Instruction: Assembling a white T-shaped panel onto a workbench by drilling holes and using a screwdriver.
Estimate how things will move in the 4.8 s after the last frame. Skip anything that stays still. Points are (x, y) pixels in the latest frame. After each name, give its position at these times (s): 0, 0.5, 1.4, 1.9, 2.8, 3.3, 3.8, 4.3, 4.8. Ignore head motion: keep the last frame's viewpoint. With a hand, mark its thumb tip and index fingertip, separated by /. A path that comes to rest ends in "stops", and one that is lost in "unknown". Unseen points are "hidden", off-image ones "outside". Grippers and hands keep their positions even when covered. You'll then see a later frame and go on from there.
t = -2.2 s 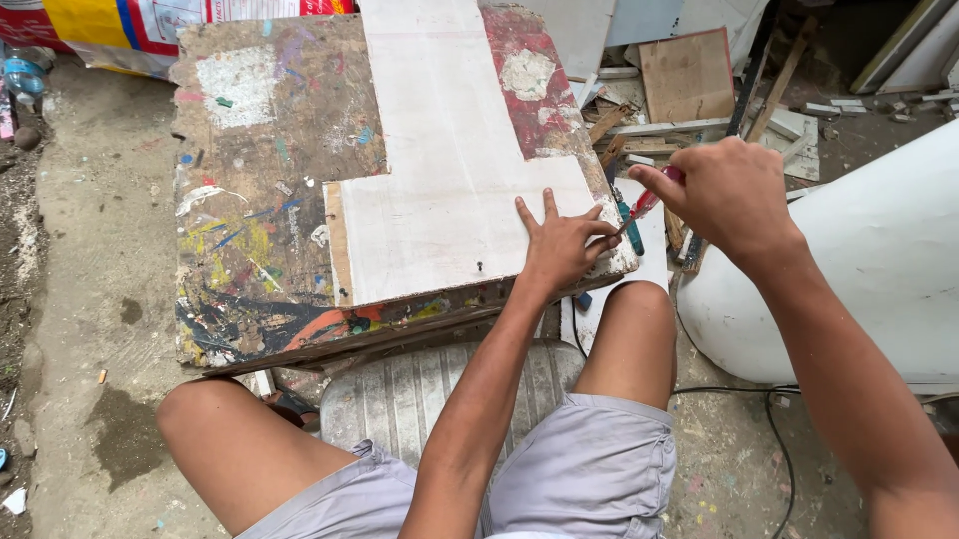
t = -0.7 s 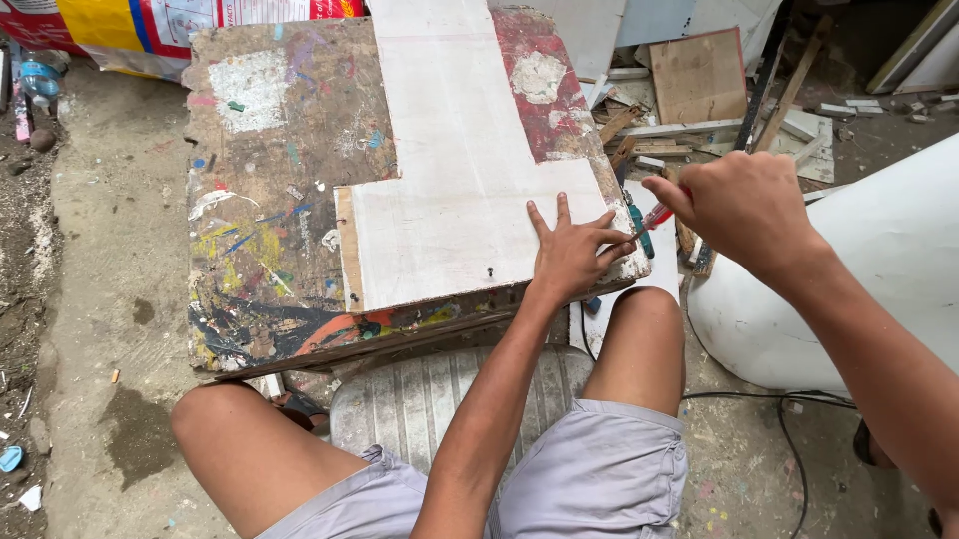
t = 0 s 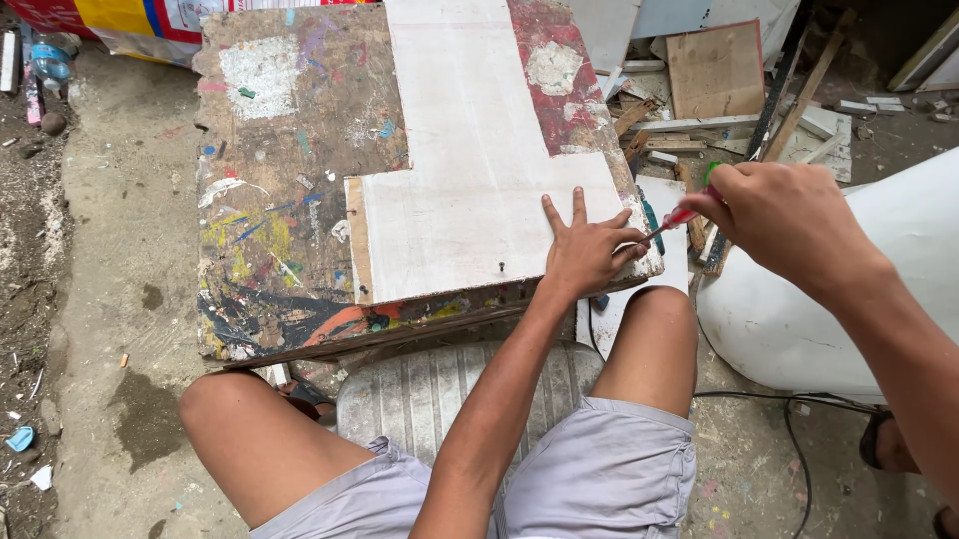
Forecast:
right hand: (691, 204)/(734, 212) (675, 209)/(731, 211) (682, 205)/(721, 199) (684, 211)/(688, 176) (681, 208)/(710, 197) (683, 213)/(706, 198) (691, 210)/(715, 202) (686, 211)/(709, 202) (688, 209)/(728, 210)

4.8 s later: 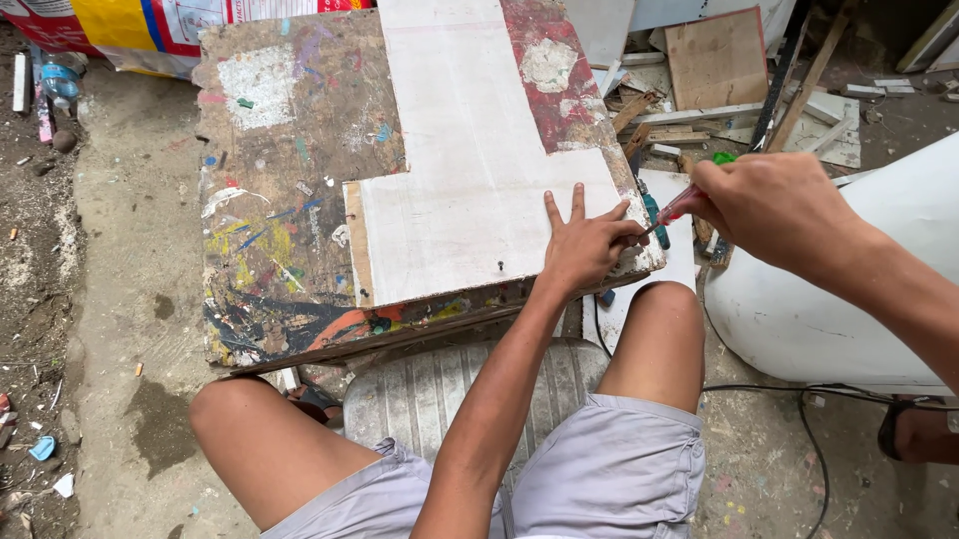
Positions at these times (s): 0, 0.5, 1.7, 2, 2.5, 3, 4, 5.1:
red-handled screwdriver: (673, 211) (673, 215) (674, 222) (671, 209) (668, 204) (663, 216) (690, 238) (654, 228)
right hand: (683, 200)/(723, 200) (672, 203)/(718, 207) (679, 199)/(713, 199) (685, 202)/(706, 191) (688, 206)/(699, 190) (703, 190)/(677, 184) (687, 219)/(728, 258) (692, 206)/(663, 212)

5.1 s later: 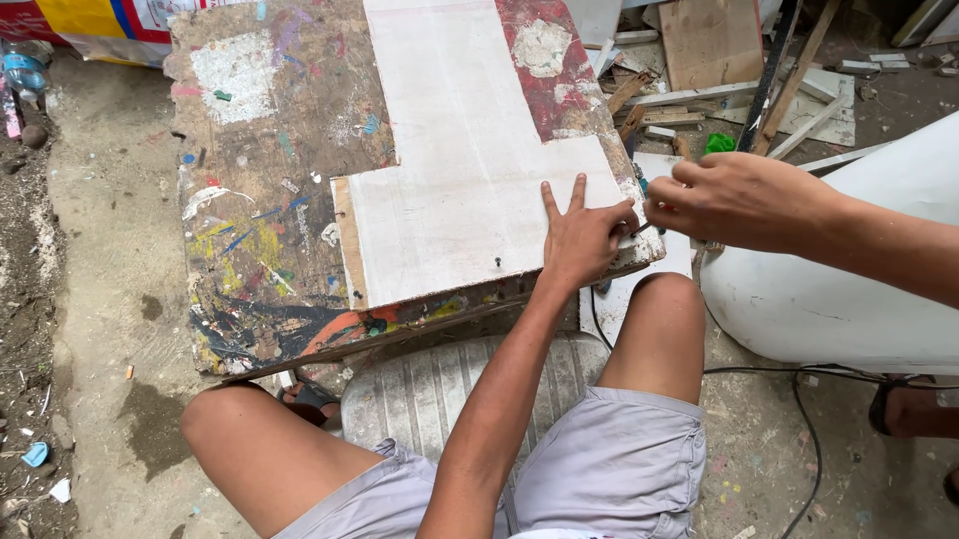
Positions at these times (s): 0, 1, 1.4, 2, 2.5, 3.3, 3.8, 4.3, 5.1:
right hand: (696, 198)/(666, 204) (694, 209)/(669, 218) (673, 218)/(715, 232) (713, 209)/(681, 222) (681, 219)/(685, 224) (697, 221)/(683, 232) (672, 232)/(661, 241) (665, 221)/(669, 225) (690, 211)/(685, 215)

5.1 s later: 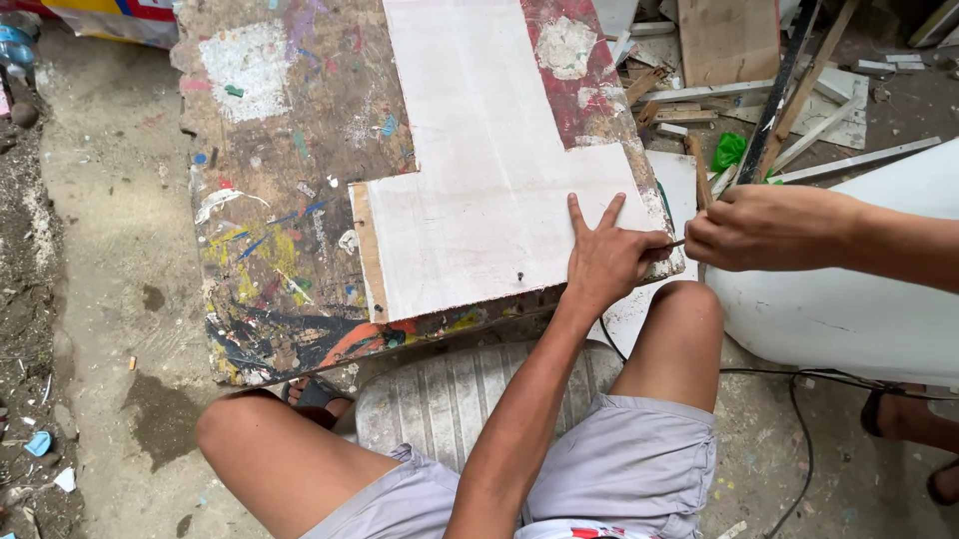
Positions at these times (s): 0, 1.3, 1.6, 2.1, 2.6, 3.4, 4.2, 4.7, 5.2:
red-handled screwdriver: (685, 241) (703, 221) (709, 220) (710, 240) (706, 233) (711, 244) (720, 230) (685, 231) (694, 239)
left hand: (663, 256)/(671, 244) (720, 246)/(699, 230) (713, 236)/(697, 229) (710, 253)/(720, 234) (710, 250)/(714, 236) (723, 269)/(722, 246) (713, 254)/(722, 229) (688, 247)/(694, 242) (647, 255)/(680, 234)
right hand: (718, 231)/(712, 234) (684, 222)/(727, 228) (720, 230)/(733, 210) (721, 233)/(763, 229) (708, 213)/(753, 218) (708, 232)/(767, 252) (717, 232)/(765, 233) (713, 238)/(713, 225) (708, 237)/(739, 244)

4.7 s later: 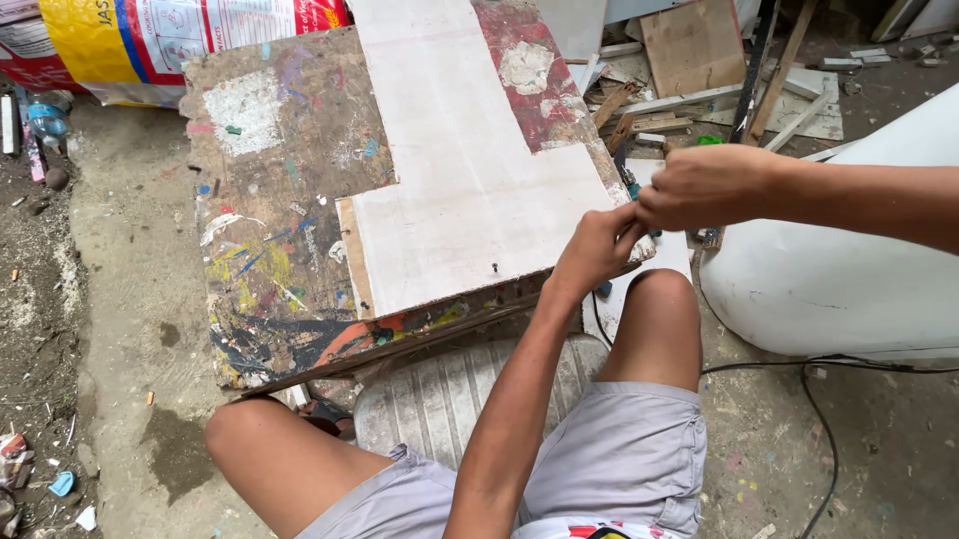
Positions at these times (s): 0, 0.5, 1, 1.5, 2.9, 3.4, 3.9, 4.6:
red-handled screwdriver: (641, 213) (652, 220) (634, 224) (643, 221) (652, 226) (638, 230) (654, 227) (639, 228)
left hand: (646, 227)/(653, 223) (612, 241)/(640, 218) (624, 240)/(641, 224) (599, 228)/(615, 204) (608, 235)/(624, 206) (607, 241)/(621, 209) stops
right hand: (665, 214)/(665, 204) (663, 216)/(693, 219) (662, 208)/(666, 208) (671, 207)/(682, 223) (654, 223)/(670, 225) (657, 225)/(664, 226) (655, 231)/(654, 235) (668, 218)/(671, 231)

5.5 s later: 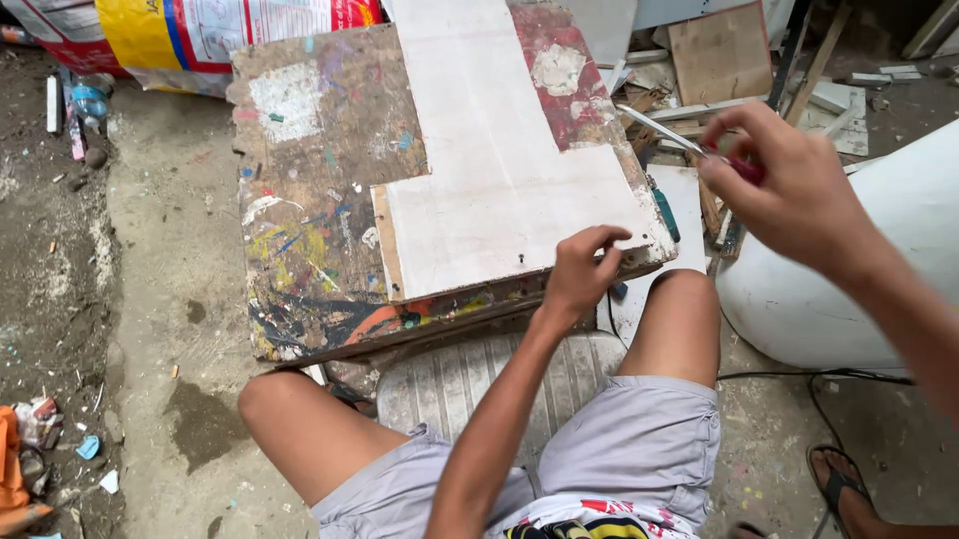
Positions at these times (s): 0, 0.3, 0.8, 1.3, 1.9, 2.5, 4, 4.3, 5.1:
red-handled screwdriver: (704, 153) (643, 251) (399, 263) (395, 265) (394, 265) (389, 257) (367, 242) (373, 251) (366, 251)
left hand: (611, 250)/(627, 237) (426, 289)/(431, 282) (390, 303)/(390, 280) (396, 300)/(393, 280) (393, 299)/(392, 281) (394, 299)/(391, 281) (380, 261)/(374, 252) (394, 270)/(372, 246) (382, 264)/(374, 250)
right hand: (699, 177)/(700, 161) (655, 246)/(662, 238) (400, 246)/(408, 244) (393, 243)/(402, 242) (387, 246)/(394, 244) (370, 243)/(382, 237) (354, 260)/(350, 231) (343, 269)/(377, 245) (339, 247)/(378, 244)

